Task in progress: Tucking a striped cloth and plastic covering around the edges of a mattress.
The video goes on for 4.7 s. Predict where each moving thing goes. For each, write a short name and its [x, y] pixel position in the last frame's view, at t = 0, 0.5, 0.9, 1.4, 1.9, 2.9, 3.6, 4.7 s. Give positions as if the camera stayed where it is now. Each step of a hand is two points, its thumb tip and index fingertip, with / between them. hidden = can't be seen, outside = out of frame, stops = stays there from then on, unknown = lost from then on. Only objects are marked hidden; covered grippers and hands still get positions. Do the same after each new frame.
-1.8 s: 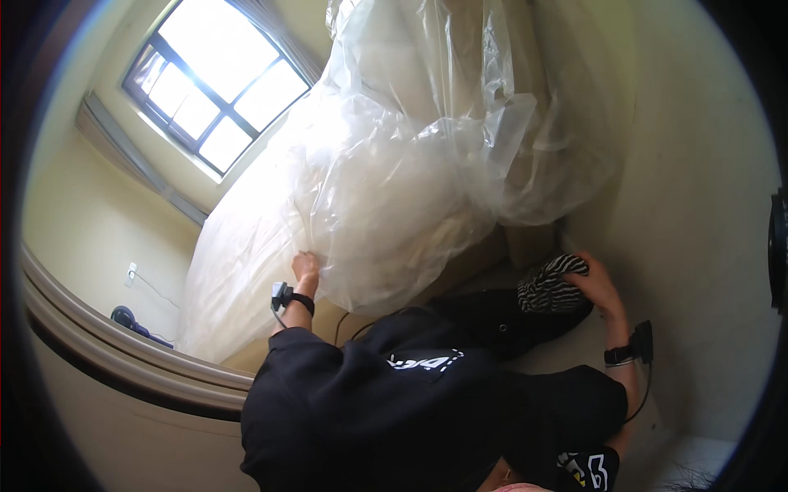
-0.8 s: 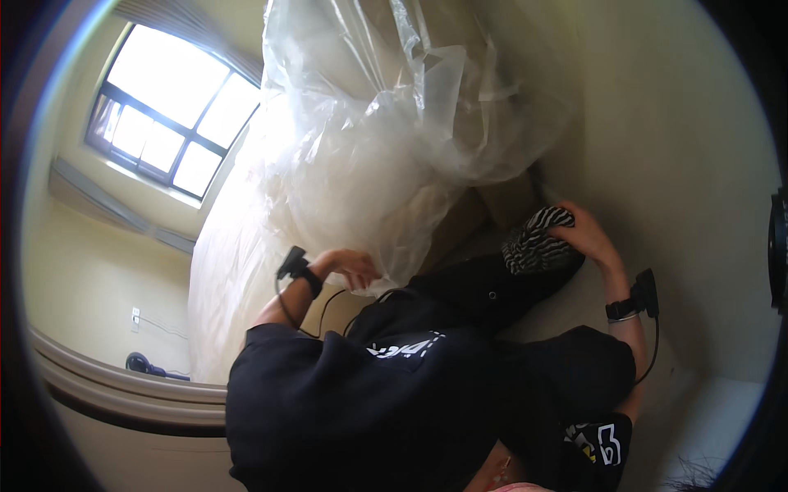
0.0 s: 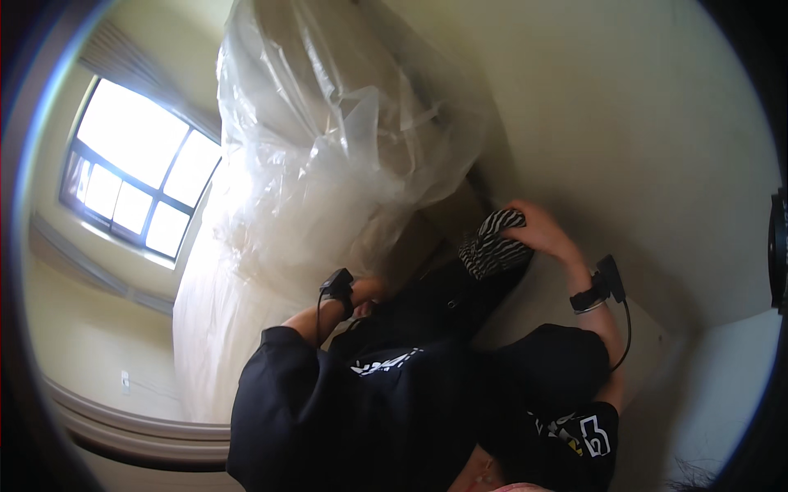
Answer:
black-and-white striped cloth: [494, 246] [506, 245] [503, 245] [514, 245] [509, 242] [511, 242] [525, 224] [528, 172]
clear plastic bed covering: [323, 160] [332, 156] [306, 151] [323, 143] [316, 151] [324, 143] [327, 130] [327, 130]
left hand: [382, 293]/[377, 295] [477, 225]/[488, 195] [451, 138]/[447, 123] [483, 140]/[487, 118] [404, 32]/[397, 19] [372, 4]/[366, 2] [459, 94]/[451, 76] [500, 165]/[519, 168]
right hand: [511, 235]/[512, 212] [517, 236]/[518, 214] [516, 236]/[517, 213] [519, 236]/[521, 214] [514, 235]/[515, 211] [517, 237]/[516, 215] [532, 213]/[536, 192] [542, 124]/[541, 133]

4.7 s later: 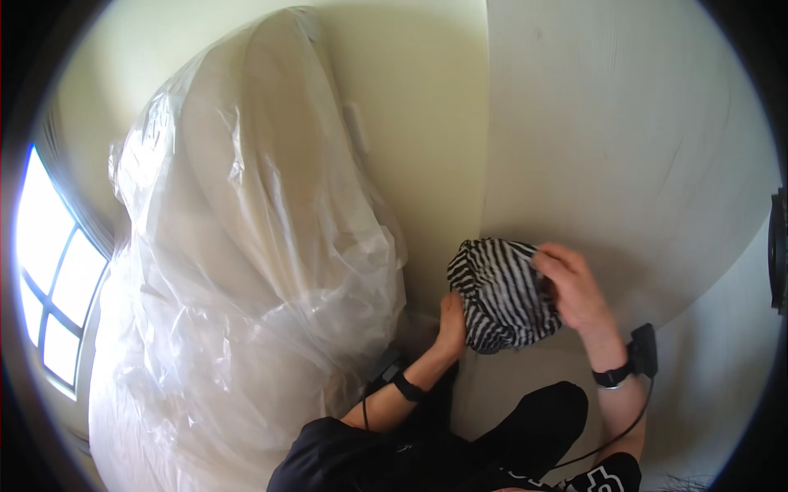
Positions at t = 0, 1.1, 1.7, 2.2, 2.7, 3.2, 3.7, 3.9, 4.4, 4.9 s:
black-and-white striped cloth: [502, 295] [419, 273] [417, 179] [405, 108] [436, 93] [460, 127] [464, 209] [464, 239] [462, 302] [468, 305]
left hand: [457, 289]/[468, 285] [413, 289]/[406, 270] [430, 319]/[438, 308] [413, 318]/[423, 311] [421, 325]/[429, 313] [425, 324]/[432, 318] [427, 339]/[432, 327] [425, 335]/[427, 322] [453, 327]/[444, 302] [455, 325]/[453, 310]
right hand: [538, 260]/[533, 266] [413, 223]/[406, 198] [398, 100]/[401, 53] [344, 114]/[344, 92] [414, 131]/[406, 112] [434, 178]/[427, 158] [422, 210]/[414, 189] [431, 229]/[423, 209] [478, 261]/[471, 246] [483, 277]/[481, 256]

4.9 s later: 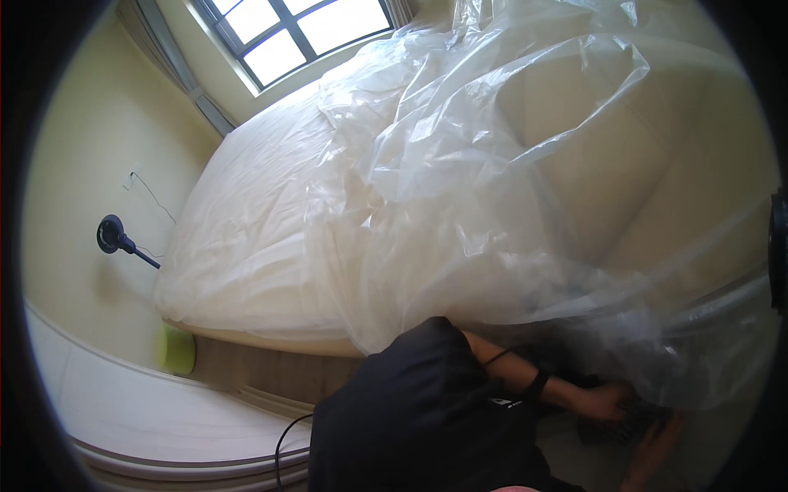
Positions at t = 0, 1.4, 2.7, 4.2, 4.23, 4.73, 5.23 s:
black-and-white striped cloth: [634, 421] [614, 359] [555, 378] [580, 363] [580, 364] [578, 367] [568, 369]
left hand: [616, 422]/[627, 409] [603, 377]/[614, 362] [546, 394]/[550, 394] [579, 372]/[584, 356] [577, 373]/[582, 358] [580, 374]/[585, 349] [576, 371]/[581, 345]
right hand: [661, 422]/[677, 408] [598, 488]/[607, 483] outside/[596, 491] outside outside outside outside

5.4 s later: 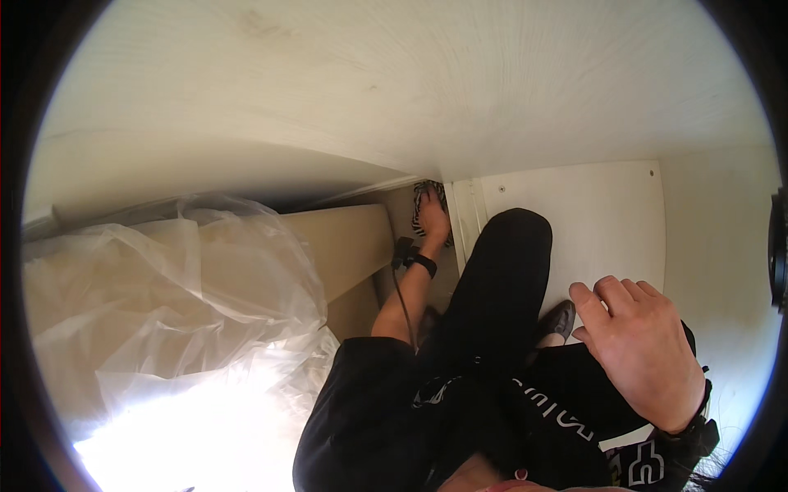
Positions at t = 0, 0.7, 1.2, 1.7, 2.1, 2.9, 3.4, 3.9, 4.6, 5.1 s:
left hand: [445, 207]/[430, 189] [440, 210]/[442, 186] [445, 206]/[447, 188] [446, 209]/[450, 190] [446, 209]/[447, 186] [449, 212]/[449, 186] [441, 203]/[436, 188] [425, 199]/[398, 186] [424, 197]/[396, 184] [406, 186]/[377, 185]
right hand: [598, 335]/[595, 296] [593, 335]/[589, 298] [599, 321]/[597, 285] [592, 325]/[590, 290] [593, 323]/[589, 289] [594, 329]/[591, 293] [584, 338]/[577, 300] [579, 336]/[579, 306] [581, 339]/[586, 316] [597, 317]/[598, 303]

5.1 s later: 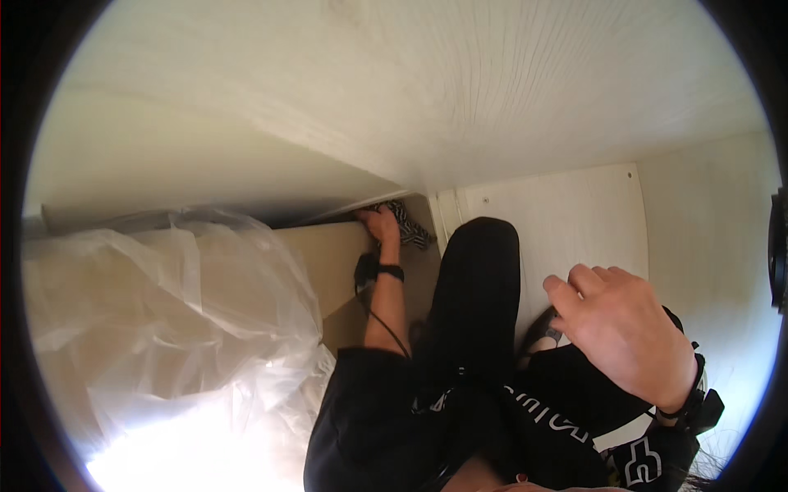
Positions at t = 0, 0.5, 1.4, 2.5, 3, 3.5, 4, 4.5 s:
black-and-white striped cloth: [399, 221] [398, 224] [375, 207] [390, 209] [400, 275] [401, 226] [405, 223] [409, 220]
left hand: [384, 206]/[356, 207] [391, 208]/[376, 212] [360, 201]/[335, 206] [407, 214]/[378, 208] [409, 285]/[399, 278] [405, 226]/[395, 216] [441, 298]/[440, 289] [423, 231]/[413, 211]
right hand: [579, 313]/[578, 300] [561, 292]/[568, 283] [600, 329]/[598, 300] [582, 340]/[587, 313] [582, 333]/[571, 296] [590, 345]/[588, 317] [586, 321]/[585, 293] [600, 330]/[596, 294]

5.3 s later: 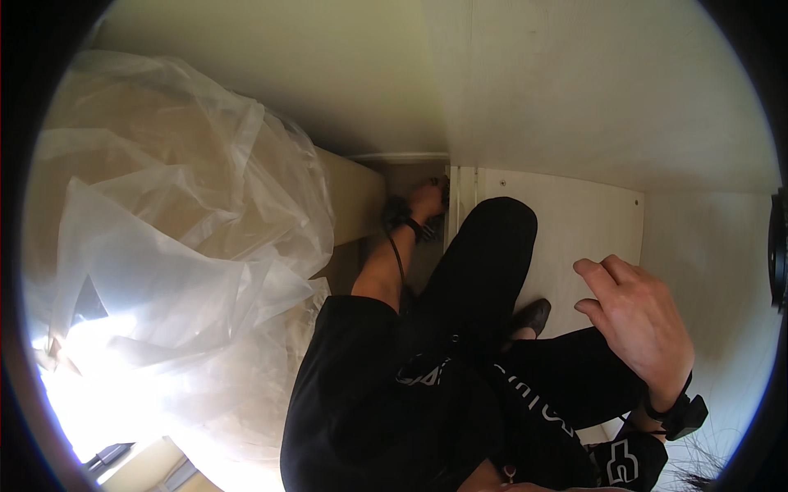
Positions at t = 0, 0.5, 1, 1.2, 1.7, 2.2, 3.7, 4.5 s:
black-and-white striped cloth: [433, 200] [432, 203] [431, 200] [432, 196] [439, 204] [430, 189] [381, 242] [420, 237]
left hand: [442, 208]/[445, 180] [440, 212]/[439, 187] [436, 204]/[441, 177] [438, 207]/[442, 178] [442, 206]/[445, 181] [439, 195]/[439, 182] [385, 242]/[370, 237] [426, 240]/[423, 232]
right hand: [589, 308]/[590, 271] [583, 303]/[581, 267] [578, 300]/[576, 264] [575, 298]/[574, 262] [576, 294]/[579, 264] [587, 293]/[585, 257] [586, 297]/[583, 260] [589, 307]/[585, 271]

